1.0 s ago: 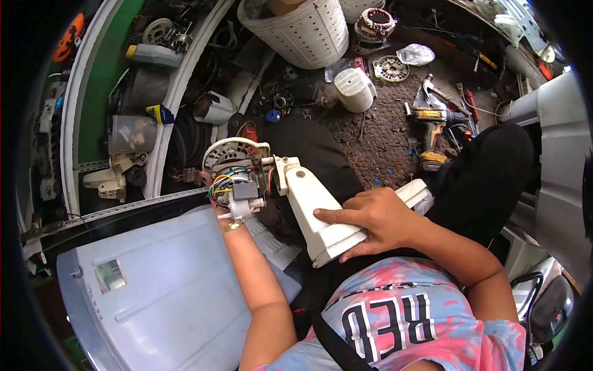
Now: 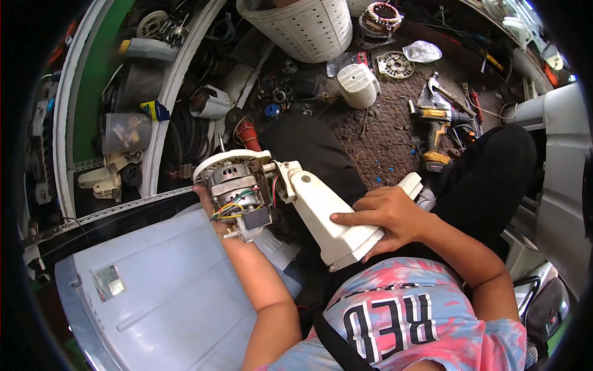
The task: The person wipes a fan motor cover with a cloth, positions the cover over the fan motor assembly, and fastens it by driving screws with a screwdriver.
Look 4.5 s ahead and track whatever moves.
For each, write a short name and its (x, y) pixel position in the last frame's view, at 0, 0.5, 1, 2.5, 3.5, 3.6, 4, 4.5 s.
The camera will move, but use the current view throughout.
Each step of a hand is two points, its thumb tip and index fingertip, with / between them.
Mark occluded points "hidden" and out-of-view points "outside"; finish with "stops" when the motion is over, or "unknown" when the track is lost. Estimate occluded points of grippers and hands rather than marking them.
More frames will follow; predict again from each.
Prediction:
white wall fan with exposed motor: (308, 199) (307, 199) (318, 199) (317, 193) (311, 190) (311, 188) (308, 197) (308, 199)
long screwdriver with blue handle: hidden hidden hidden (474, 130) (382, 78) (382, 98) (365, 169) (364, 170)
left hand: (185, 192)/(222, 158) (190, 185)/(225, 157) (226, 178)/(240, 164) (266, 185)/(238, 174) (266, 181)/(238, 169) (266, 181)/(237, 172) (267, 185)/(236, 177) (268, 187)/(236, 177)
right hand: (363, 261)/(335, 218) (358, 264)/(331, 221) (353, 262)/(338, 214) (464, 122)/(465, 118) (449, 117)/(449, 101) (454, 128)/(454, 115) (445, 161)/(444, 150) (439, 163)/(441, 155)

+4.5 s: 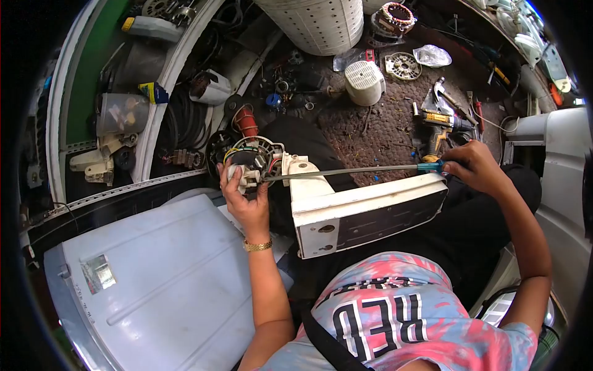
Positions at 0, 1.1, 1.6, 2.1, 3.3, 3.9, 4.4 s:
white wall fan with exposed motor: (310, 195) (306, 195) (309, 192) (319, 189) (331, 191) (326, 187) (324, 204)
long screwdriver with blue handle: (369, 170) (364, 172) (363, 169) (364, 161) (286, 151) (380, 94) (306, 168)
left hand: (271, 179)/(237, 167) (269, 177)/(253, 163) (267, 178)/(263, 167) (274, 174)/(271, 166) (279, 171)/(266, 150) (276, 173)/(263, 155) (270, 179)/(237, 163)
right hand: (444, 169)/(446, 162) (441, 174)/(435, 157) (420, 164)/(414, 158) (391, 164)/(391, 156) (301, 169)/(305, 149) (377, 114)/(386, 113) (303, 189)/(326, 162)

